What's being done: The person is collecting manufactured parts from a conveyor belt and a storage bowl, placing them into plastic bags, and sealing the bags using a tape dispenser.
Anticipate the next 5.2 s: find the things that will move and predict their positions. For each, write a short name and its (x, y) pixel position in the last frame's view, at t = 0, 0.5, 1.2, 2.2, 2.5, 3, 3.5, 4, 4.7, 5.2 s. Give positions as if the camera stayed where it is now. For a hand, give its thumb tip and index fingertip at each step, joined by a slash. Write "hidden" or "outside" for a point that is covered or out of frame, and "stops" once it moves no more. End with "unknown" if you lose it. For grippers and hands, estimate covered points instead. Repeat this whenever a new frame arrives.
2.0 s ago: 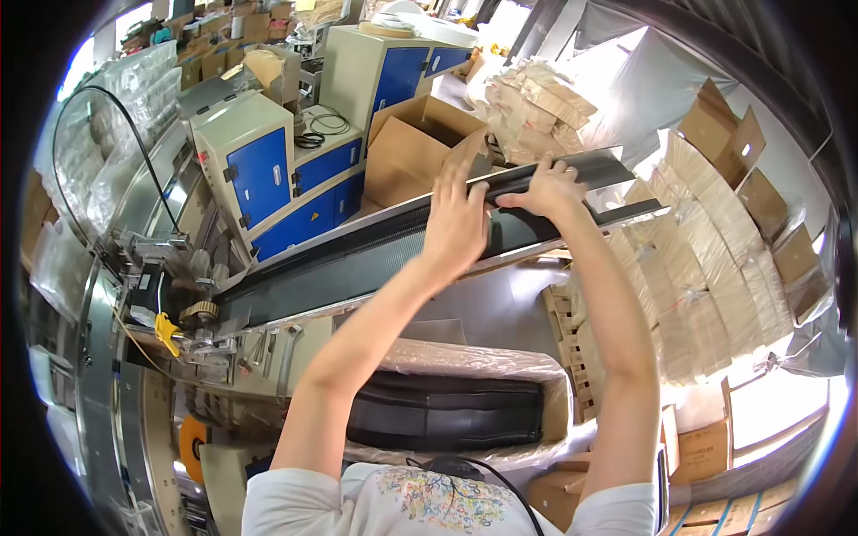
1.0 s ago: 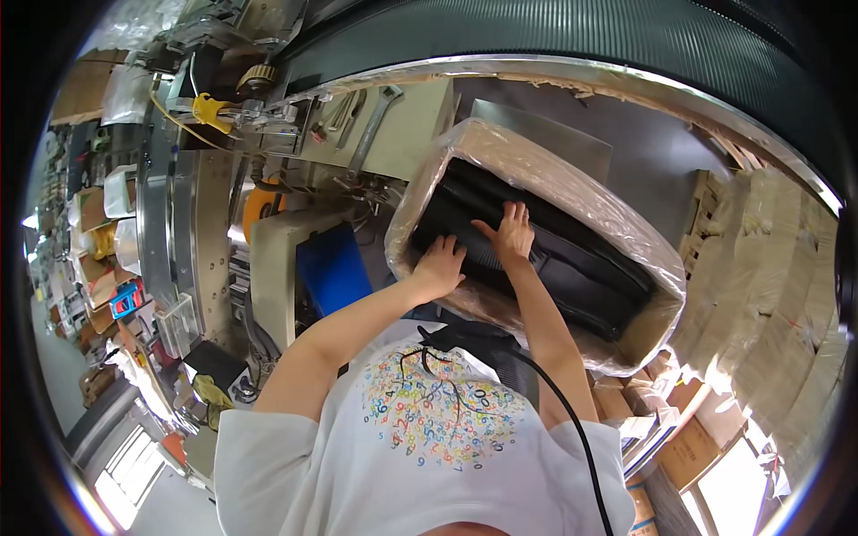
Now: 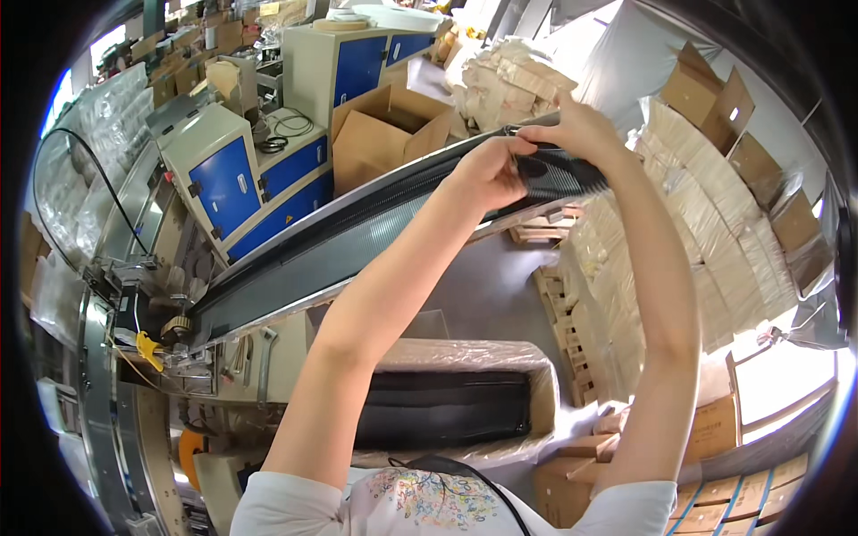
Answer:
plastic-lined cardboard box of black cutlery: (440, 405) (440, 405) (440, 405) (425, 410) (424, 416) (432, 396) (405, 398) (410, 395) (426, 395) (426, 395)
fanned bunch of black plastic cutlery: hidden hidden hidden (355, 408) (490, 390) (424, 339) (410, 430) (460, 416) (526, 304) (580, 130)
left hand: (533, 148)/(543, 141) (539, 197)/(519, 149) (291, 365)/(279, 348) (330, 375)/(323, 352) (372, 371)/(365, 350) (380, 434)/(366, 448) (495, 457)/(487, 460) (508, 438)/(509, 439) (526, 298)/(531, 289) (572, 120)/(570, 103)
right hand: (526, 138)/(558, 110) (520, 159)/(555, 110) (454, 391)/(464, 371) (355, 395)/(365, 382) (496, 366)/(484, 375) (411, 316)/(406, 324) (385, 434)/(376, 425) (434, 418)/(424, 404) (510, 280)/(542, 246) (577, 114)/(571, 103)

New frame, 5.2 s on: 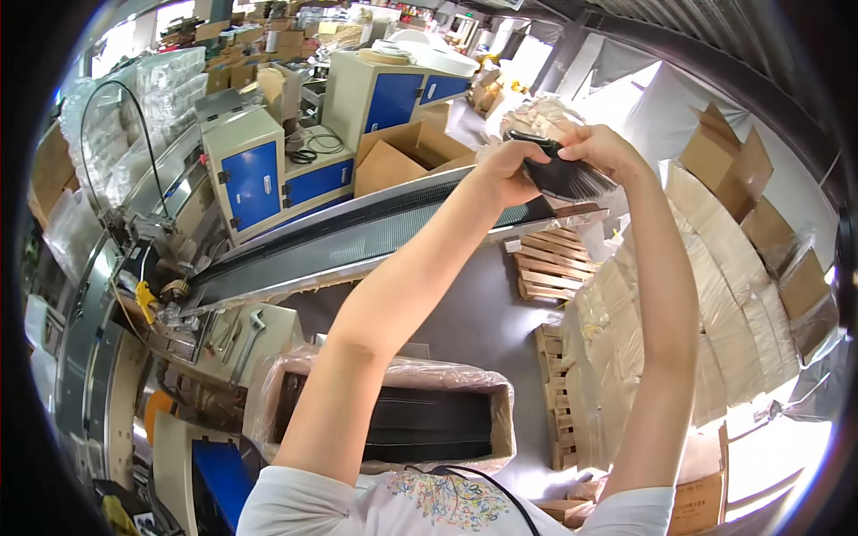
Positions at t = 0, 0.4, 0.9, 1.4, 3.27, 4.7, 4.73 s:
fanned bunch of black plastic cutlery: (563, 170) (577, 181) (581, 197) (578, 195) hidden hidden hidden
left hand: (549, 157)/(553, 142) (575, 173)/(580, 154) (565, 204)/(556, 183) (542, 237)/(539, 193) unknown
right hand: (564, 156)/(560, 145) (552, 164)/(563, 170) (549, 183)/(570, 168) (576, 169)/(577, 171) unknown

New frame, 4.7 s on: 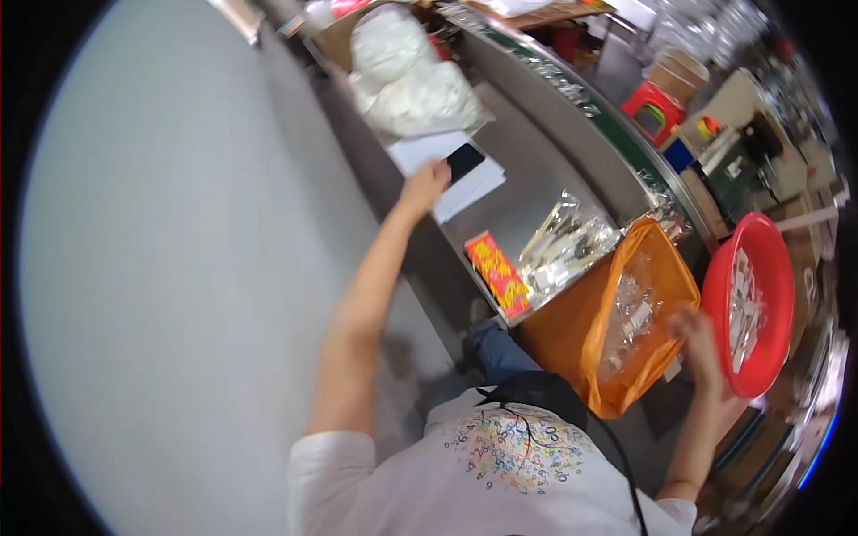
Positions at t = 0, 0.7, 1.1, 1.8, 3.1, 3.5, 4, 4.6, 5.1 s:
left hand: (451, 177)/(445, 174) (505, 53)/(494, 49) (511, 80)/(496, 78) (565, 129)/(563, 118) outside outside (335, 7)/(342, 17) outside outside
right hand: (673, 316)/(670, 309) (605, 120)/(614, 132) (581, 100)/(582, 113) (577, 76)/(573, 95) (318, 80)/(332, 75) (302, 56)/(312, 53) (325, 14)/(334, 14) outside outside

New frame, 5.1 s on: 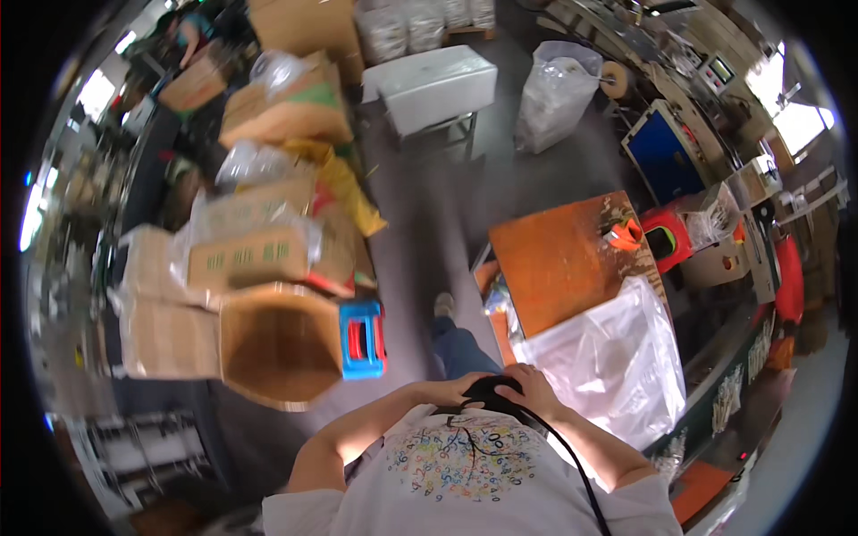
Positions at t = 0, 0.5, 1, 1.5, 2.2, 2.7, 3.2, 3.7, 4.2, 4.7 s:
left hand: (483, 408)/(494, 375) (476, 195)/(484, 206) (558, 152)/(559, 173) (641, 182)/(630, 187) (725, 295)/(714, 298) (740, 344)/(725, 348) (736, 368)/(728, 368) (741, 374)/(741, 373) (727, 397)/(729, 392) (729, 421)/(720, 414)
right hand: (499, 389)/(503, 376) (483, 198)/(487, 206) (566, 159)/(567, 173) (647, 183)/(636, 191) (724, 301)/(711, 304) (673, 448)/(661, 449) (662, 450)/(643, 458) (706, 417)/(690, 429) (707, 411)/(697, 426) (711, 445)/(705, 435)

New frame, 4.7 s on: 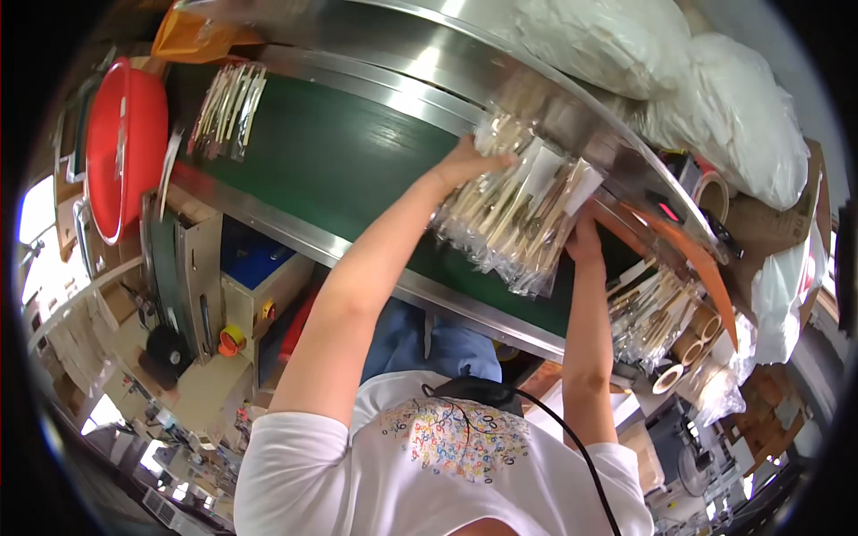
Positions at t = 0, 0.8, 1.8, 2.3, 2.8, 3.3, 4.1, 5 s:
large bundle of wrapped cutlery packets: (516, 208) (257, 354) (356, 355) (510, 264) (525, 270) (527, 270) (547, 278) (583, 303)
left hand: (516, 159)/(487, 141) (240, 392)/(234, 367) (332, 376)/(313, 309) (509, 258)/(491, 211) (516, 260)/(481, 205) (499, 254)/(460, 206) (460, 295)/(455, 281) (403, 400)/(409, 383)
right hand: (591, 196)/(561, 185) (237, 330)/(244, 316) (359, 326)/(356, 301) (550, 249)/(542, 242) (541, 265)/(596, 264) (508, 255)/(533, 254) (536, 329)/(548, 307) (474, 393)/(478, 363)

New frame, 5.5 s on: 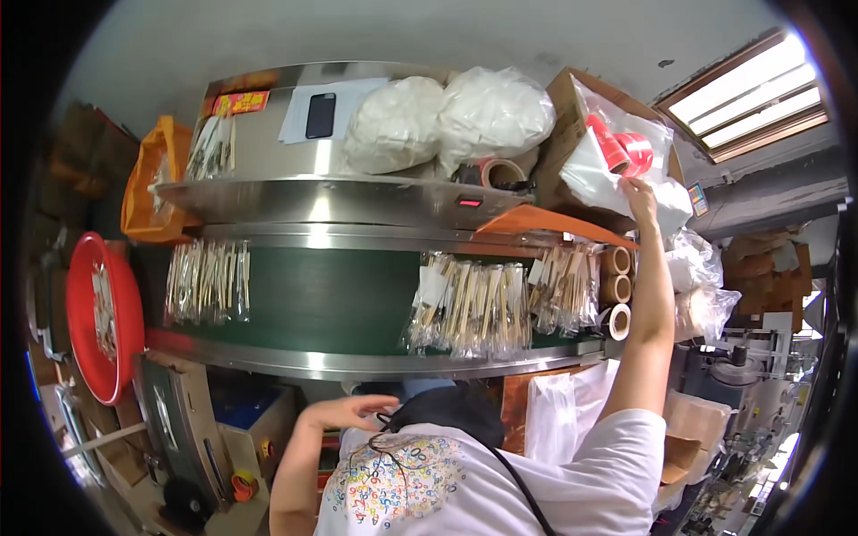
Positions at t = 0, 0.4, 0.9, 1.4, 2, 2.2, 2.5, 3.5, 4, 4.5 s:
small bundle of wrapped cutlery packets: (208, 281) (208, 281) (208, 281) (208, 281) (281, 289) (301, 290) (309, 295) (323, 490) (315, 477) (315, 489)
left hand: (380, 426)/(397, 395) (592, 233)/(586, 229) (586, 178)/(588, 189) (447, 165)/(449, 175) (239, 348)/(225, 344) (237, 290)/(217, 284) (303, 292)/(300, 282) (333, 533)/(327, 527) (360, 504)/(362, 494) outside
right hand: (624, 178)/(628, 176) (614, 157)/(608, 169) (605, 165)/(606, 166) (673, 153)/(671, 160) (364, 270)/(397, 267) (354, 262)/(385, 259) (313, 278)/(326, 271) outside (311, 511)/(330, 535) (312, 520)/(317, 528)

